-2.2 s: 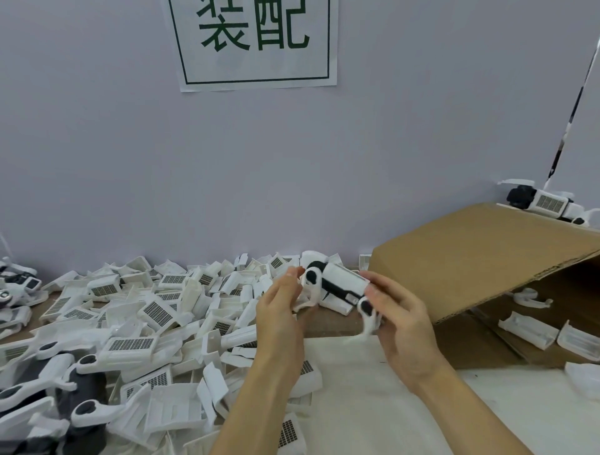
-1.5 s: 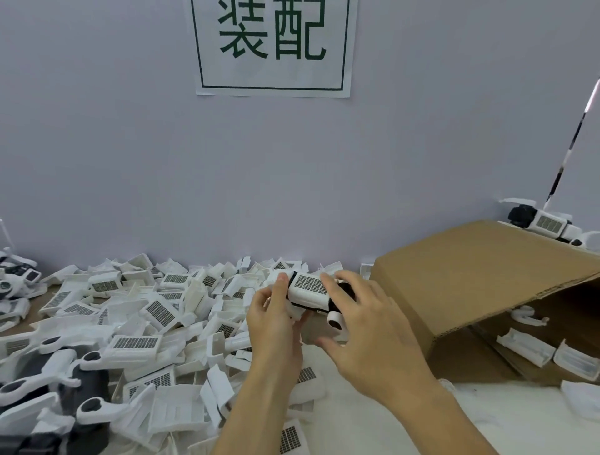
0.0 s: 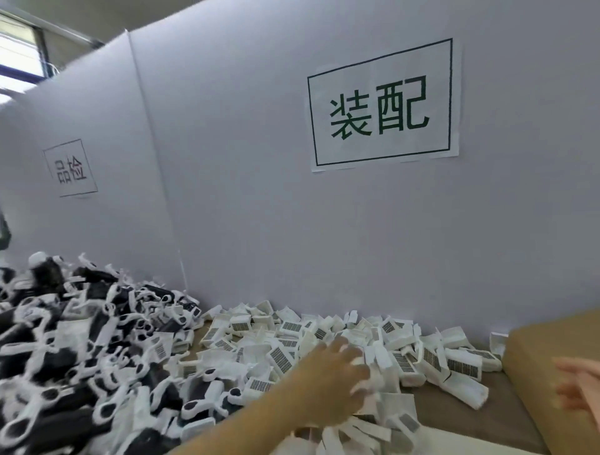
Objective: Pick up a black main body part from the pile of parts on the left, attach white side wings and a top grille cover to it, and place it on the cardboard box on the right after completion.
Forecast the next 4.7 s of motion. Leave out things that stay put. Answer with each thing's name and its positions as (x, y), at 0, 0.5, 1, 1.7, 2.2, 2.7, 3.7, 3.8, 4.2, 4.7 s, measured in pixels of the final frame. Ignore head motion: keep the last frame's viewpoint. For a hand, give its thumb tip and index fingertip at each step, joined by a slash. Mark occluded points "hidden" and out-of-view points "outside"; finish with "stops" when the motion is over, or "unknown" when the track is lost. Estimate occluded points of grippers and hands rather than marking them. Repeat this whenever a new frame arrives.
black and white toy robot dog: hidden hidden hidden hidden (171, 344) (356, 317) (416, 366) (420, 370) (466, 376) (492, 388)

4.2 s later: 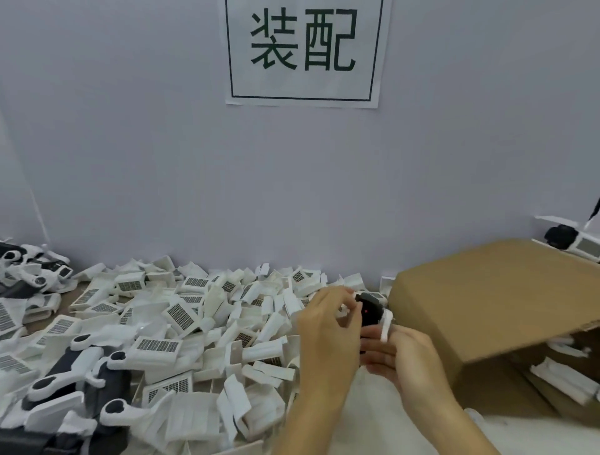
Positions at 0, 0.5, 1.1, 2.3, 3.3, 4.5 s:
black and white toy robot dog: (366, 311) (386, 318) (345, 306) (356, 318) (348, 318) (381, 331)
left hand: (350, 304)/(357, 310) (371, 307)/(378, 308) (329, 293)/(344, 302) (357, 311)/(361, 306) (344, 311)/(349, 309) (381, 344)/(393, 322)
right hand: (385, 340)/(358, 338) (402, 311)/(392, 331) (374, 330)/(351, 341) (341, 348)/(355, 326) (341, 352)/(359, 345) (369, 323)/(387, 311)

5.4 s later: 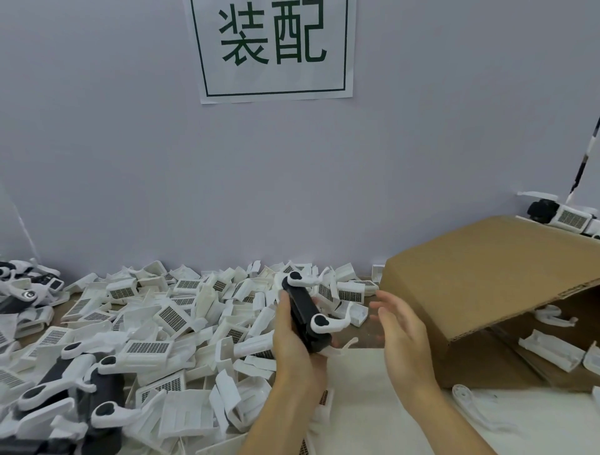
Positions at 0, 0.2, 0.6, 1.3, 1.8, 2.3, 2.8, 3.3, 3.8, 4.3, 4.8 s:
black and white toy robot dog: (306, 314) (309, 315) (320, 304) (332, 312) stops
left hand: (293, 289)/(321, 300) (324, 294)/(326, 301) (310, 293)/(335, 302) (331, 300)/(341, 297) (326, 303)/(337, 298) stops
right hand: (381, 310)/(370, 293) (368, 325)/(349, 317) (353, 307)/(330, 315) (337, 334)/(330, 318) (335, 346)/(318, 325) (339, 342)/(326, 320) (337, 344)/(325, 324) (338, 347)/(324, 322) (335, 340)/(325, 318) (338, 344)/(325, 321) (341, 347)/(326, 322)

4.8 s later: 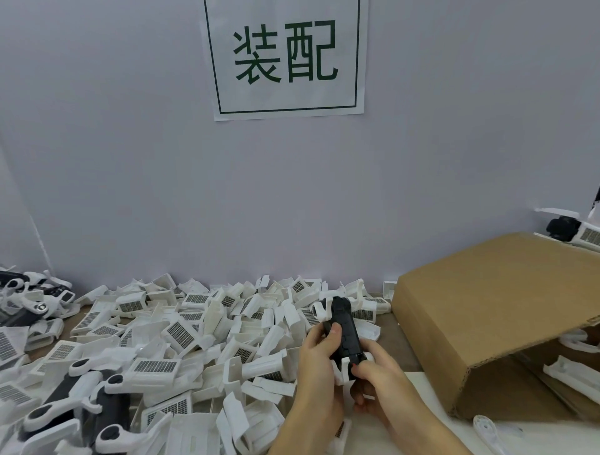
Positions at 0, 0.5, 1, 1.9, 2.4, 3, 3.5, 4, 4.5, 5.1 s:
black and white toy robot dog: (344, 334) (331, 324) (301, 319) (325, 325) (345, 330) (335, 330) (353, 336) (358, 334) (367, 338) (360, 337)
white grille cover: (367, 329) (367, 329) (352, 328) (382, 320) (389, 333) (387, 324) (382, 334) (387, 328) (380, 334) (362, 338)
left hand: (340, 325)/(348, 321) (325, 310)/(334, 309) (298, 305)/(303, 304) (316, 319)/(327, 312) (357, 321)/(355, 319) (338, 326)/(354, 329) (349, 322)/(365, 326) (351, 325)/(366, 313) (355, 336)/(381, 319) (361, 321)/(373, 315)
right hand: (352, 370)/(337, 342) (338, 350)/(331, 329) (353, 341)/(356, 308) (377, 318)/(383, 321) (392, 346)/(404, 314) (371, 325)/(393, 290) (373, 325)/(387, 304) (378, 321)/(388, 311) (368, 325)/(377, 315) (367, 329)/(366, 314)

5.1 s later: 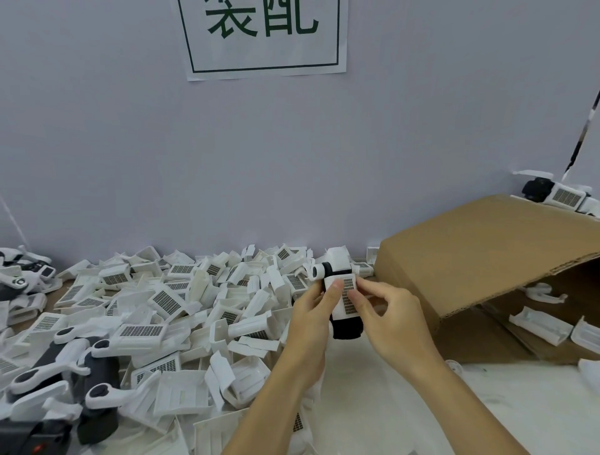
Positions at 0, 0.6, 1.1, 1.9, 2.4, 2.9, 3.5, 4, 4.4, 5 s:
black and white toy robot dog: (341, 296) (351, 298) (350, 302) (350, 297) (350, 297) (339, 291) (333, 281) (357, 283) (344, 295) (347, 288)
white grille cover: (343, 296) (352, 300) (350, 303) (350, 298) (350, 297) (339, 289) (335, 276) (337, 279) (339, 281) (341, 284)
left hand: (342, 281)/(354, 276) (349, 280)/(359, 276) (339, 273)/(365, 295) (347, 284)/(364, 292) (346, 284)/(364, 292) (336, 294)/(348, 285) (331, 275)/(337, 279) (298, 277)/(302, 267) (301, 277)/(313, 271) (313, 288)/(320, 276)
right hand: (348, 288)/(347, 275) (356, 275)/(336, 289) (353, 277)/(336, 294) (352, 283)/(338, 292) (354, 281)/(340, 290) (351, 295)/(339, 284) (321, 312)/(346, 264) (388, 279)/(366, 292) (369, 286)/(347, 293) (366, 295)/(358, 268)

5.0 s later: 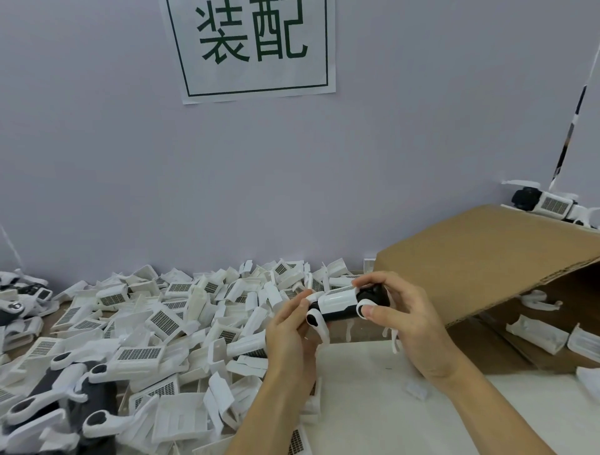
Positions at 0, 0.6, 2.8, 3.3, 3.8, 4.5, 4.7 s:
black and white toy robot dog: (343, 303) (333, 310) hidden hidden hidden hidden hidden
black and white toy robot dog: hidden hidden hidden hidden hidden (334, 299) (345, 304)
left hand: (311, 304)/(317, 291) (303, 261)/(304, 276) unknown
right hand: (362, 311)/(353, 284) (348, 333)/(343, 324) unknown

